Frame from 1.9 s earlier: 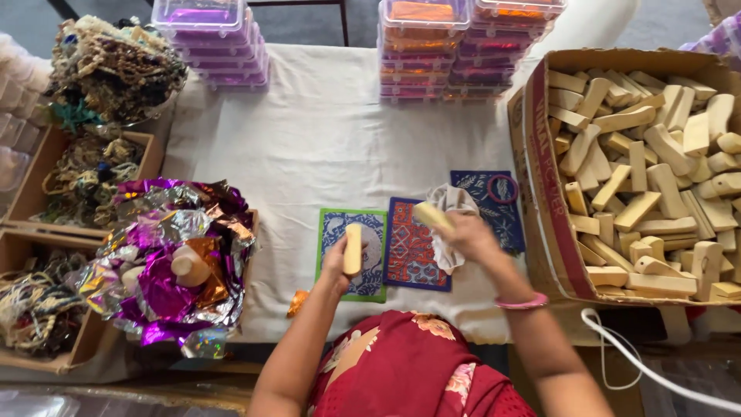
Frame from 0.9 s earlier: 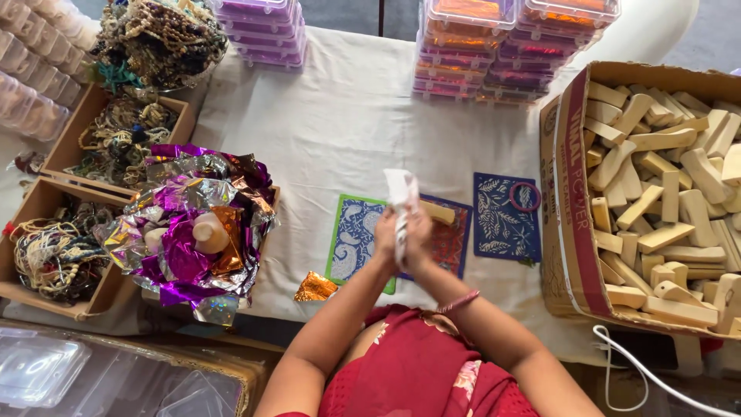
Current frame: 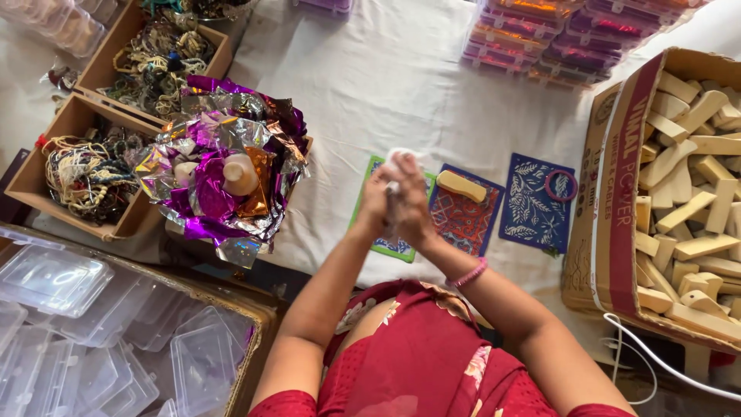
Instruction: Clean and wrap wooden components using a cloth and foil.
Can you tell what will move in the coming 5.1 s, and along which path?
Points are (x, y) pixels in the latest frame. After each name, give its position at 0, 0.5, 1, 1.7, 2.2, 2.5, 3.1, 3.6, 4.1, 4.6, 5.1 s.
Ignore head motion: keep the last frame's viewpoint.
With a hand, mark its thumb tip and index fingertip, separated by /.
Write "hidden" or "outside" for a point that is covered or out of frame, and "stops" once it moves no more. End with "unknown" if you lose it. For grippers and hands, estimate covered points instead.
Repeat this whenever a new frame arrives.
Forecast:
white cloth: (397, 185) (399, 206) (411, 212) (422, 198) (494, 225) (449, 198) (454, 194) (434, 209) (472, 172) (459, 170) (450, 165)
pale wooden block: (373, 164) (398, 167) hidden hidden (435, 197) (435, 201) (435, 208) (423, 181) (416, 191) stops
pale wooden block: (462, 186) (462, 186) (462, 186) (462, 186) (462, 186) (462, 186) hidden hidden (439, 212) (437, 208) (443, 197)
left hand: (385, 164)/(400, 160) (390, 167)/(397, 157) (439, 167)/(453, 164) (447, 199)/(454, 187) (435, 192)/(436, 181) (443, 185)/(465, 191) (434, 202)/(439, 210) (430, 181)/(422, 170) (451, 194)/(458, 191) (452, 182)/(458, 177) (447, 194)/(451, 174)
right hand: (400, 188)/(395, 167) (396, 207)/(398, 184) (425, 188)/(424, 167) (434, 187)/(440, 178) (505, 226)/(501, 210) (437, 208)/(446, 183) (452, 185)/(457, 175) (429, 208)/(431, 194) (472, 172)/(473, 163) (460, 173)/(460, 164) (464, 171)/(454, 161)

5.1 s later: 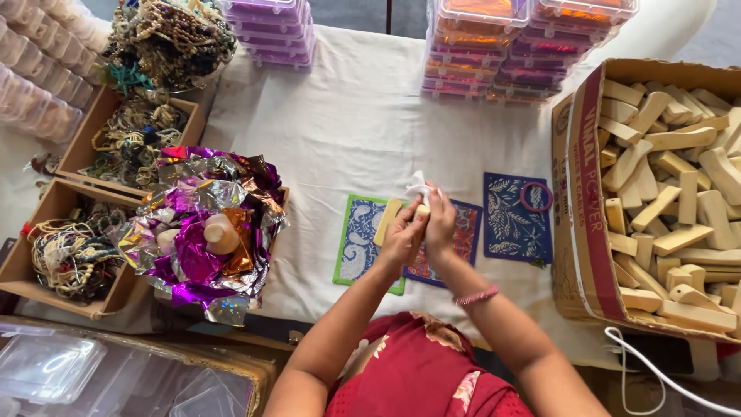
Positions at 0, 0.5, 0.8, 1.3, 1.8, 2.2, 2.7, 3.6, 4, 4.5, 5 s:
white cloth: (418, 189) (416, 197) (413, 203) (422, 213) (431, 224) (435, 224) (425, 206) (418, 202) (401, 213) (420, 222) (428, 196)
pale wooden block: (387, 221) (387, 221) (387, 221) (387, 221) (387, 221) (400, 233) (413, 245) hidden hidden (401, 219) (398, 217)
pale wooden block: (418, 220) (407, 235) (412, 228) (419, 218) (425, 209) (423, 206) hidden hidden (427, 220) (415, 221) (403, 222)
left hand: (420, 217)/(421, 197) (404, 210)/(411, 196) (414, 205)/(406, 178) (414, 215)/(410, 186) (437, 224)/(437, 199) (425, 216)/(424, 195) (412, 221)/(425, 221) (405, 215)/(415, 217) (390, 209)/(405, 209) (399, 211)/(395, 200) (420, 224)/(429, 224)
right hand: (431, 194)/(422, 184) (414, 202)/(413, 190) (408, 219)/(416, 196) (418, 241)/(421, 211) (427, 247)/(429, 223) (434, 240)/(439, 225) (417, 209)/(419, 195) (401, 221)/(406, 202) (400, 235)/(406, 215) (412, 230)/(422, 211) (424, 192)/(428, 179)

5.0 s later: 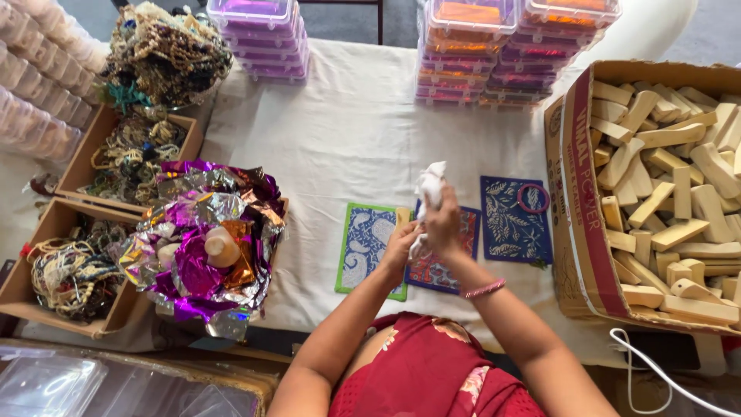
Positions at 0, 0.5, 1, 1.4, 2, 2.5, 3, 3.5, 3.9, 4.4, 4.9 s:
white cloth: (430, 197) (416, 222) (427, 219) (452, 179) (443, 192) (414, 203) (410, 214) (400, 204) (432, 198) (425, 225) (418, 197)
pale wooden block: (406, 223) (394, 224) (410, 203) (433, 223) (425, 216) hidden hidden hidden (424, 244) hidden hidden
left hand: (423, 225)/(432, 225) (387, 206)/(401, 199) (418, 208)/(415, 189) (433, 216)/(437, 194) (422, 215)/(433, 216) (412, 206)/(425, 206) (408, 209)/(422, 201) (412, 206)/(424, 201) (427, 221)/(432, 216) (406, 225)/(400, 204) (416, 211)/(426, 207)
right hand: (426, 192)/(429, 180) (413, 249)/(414, 230) (420, 218)/(421, 206) (451, 181)/(452, 174) (447, 171)/(452, 172) (414, 196)/(427, 188) (414, 218)/(416, 207) (409, 231)/(412, 211) (442, 192)/(437, 193) (436, 237)/(432, 218) (421, 215)/(430, 196)

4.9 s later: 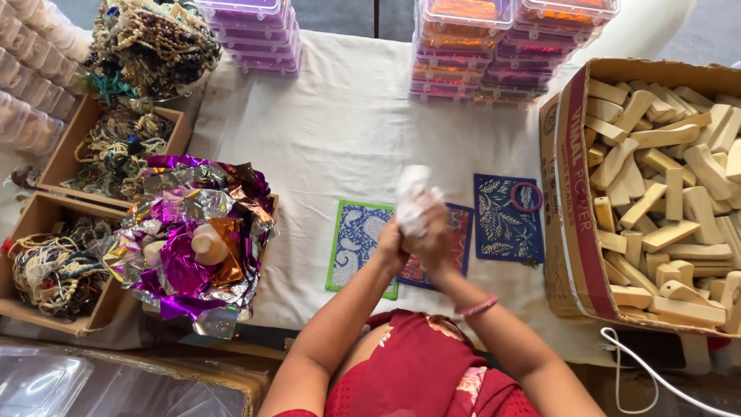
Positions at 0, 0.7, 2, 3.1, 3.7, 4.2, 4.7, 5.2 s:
white cloth: (413, 199) (399, 225) (530, 275) (462, 257) (442, 258) (467, 231) (465, 251) (465, 251)
pale wooden block: hidden hidden (415, 234) (415, 234) (415, 234) (415, 234) (406, 237) (398, 240)
pale wooden block: hidden hidden (464, 282) hidden (441, 223) (422, 246) (404, 243) (386, 243)
left hand: (411, 213)/(422, 208) (397, 210)/(411, 198) (474, 255)/(482, 254) (417, 226)/(431, 220) (412, 219)/(437, 226) (420, 233)/(434, 239) (401, 236)/(407, 229) (379, 241)/(381, 233)
right hand: (417, 217)/(425, 198) (393, 249)/(393, 227) (489, 232)/(488, 218) (429, 259)/(431, 229) (416, 281)/(417, 261) (466, 213)/(470, 207) (453, 231)/(463, 210) (403, 251)/(410, 228)

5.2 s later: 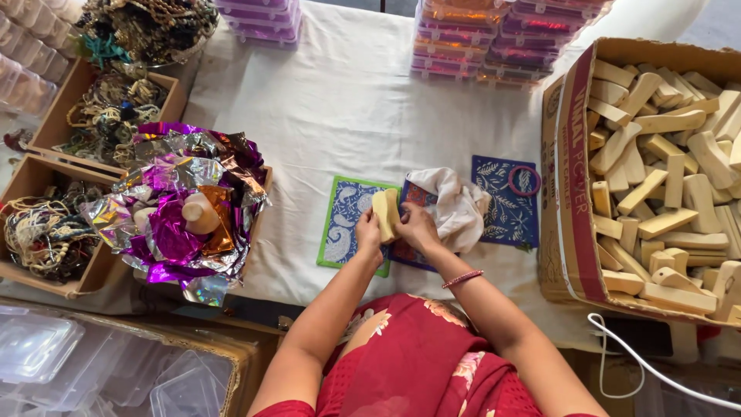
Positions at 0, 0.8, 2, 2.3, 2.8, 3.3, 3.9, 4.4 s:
white cloth: (452, 206) (452, 206) (409, 184) (430, 206) (416, 199) (420, 194) (436, 188) (451, 204)
pale wooden block: (393, 212) (411, 221) (407, 213) (406, 211) (403, 225) (407, 222) (424, 219) (439, 217)
pale wooden block: (381, 217) (396, 217) (390, 178) (401, 201) (399, 215) (406, 212) (397, 213) (437, 204)
left hand: (374, 214)/(376, 207) (388, 200)/(408, 200) (391, 182)/(406, 174) (412, 214)/(403, 192) (403, 234)/(393, 211) (400, 235)/(398, 201) (398, 235)/(386, 194) (429, 228)/(431, 194)
right hand: (396, 223)/(405, 202) (418, 214)/(411, 208) (400, 217)/(411, 192) (446, 210)/(438, 199) (415, 209)/(414, 203) (417, 201)/(427, 184) (402, 218)/(410, 191) (447, 226)/(454, 204)

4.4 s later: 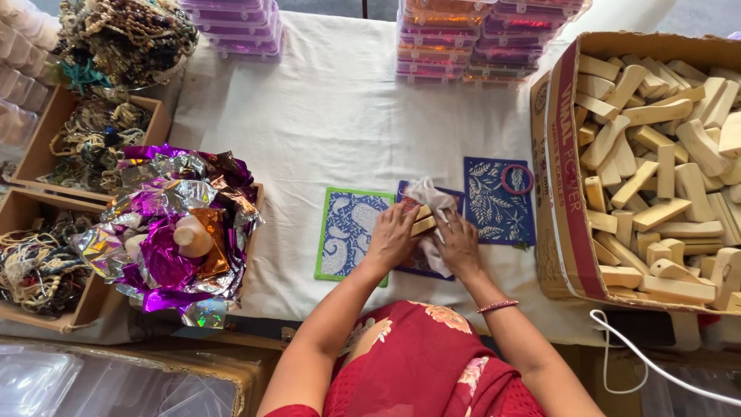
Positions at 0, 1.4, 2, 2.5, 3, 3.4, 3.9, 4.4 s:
white cloth: (433, 214) (388, 248) (414, 255) (373, 245) (387, 205) (441, 198) (413, 223) (416, 220)
pale wooden block: (424, 226) hidden hidden hidden hidden hidden (397, 238) hidden
pale wooden block: (421, 213) (416, 190) (410, 192) (400, 201) (412, 183) (423, 223) (393, 228) hidden
left hand: (416, 237)/(415, 203) (394, 196)/(418, 194) (399, 205)/(407, 194) (382, 207)/(405, 207) (397, 199)/(415, 197) (416, 218)/(423, 209) (400, 245)/(386, 211) (412, 218)/(423, 214)
right hand: (434, 233)/(440, 211) (381, 232)/(386, 199) (401, 207)/(413, 211) (374, 235)/(376, 217) (384, 206)/(387, 188) (440, 169)/(441, 163) (405, 214)/(415, 205) (420, 182)/(421, 175)

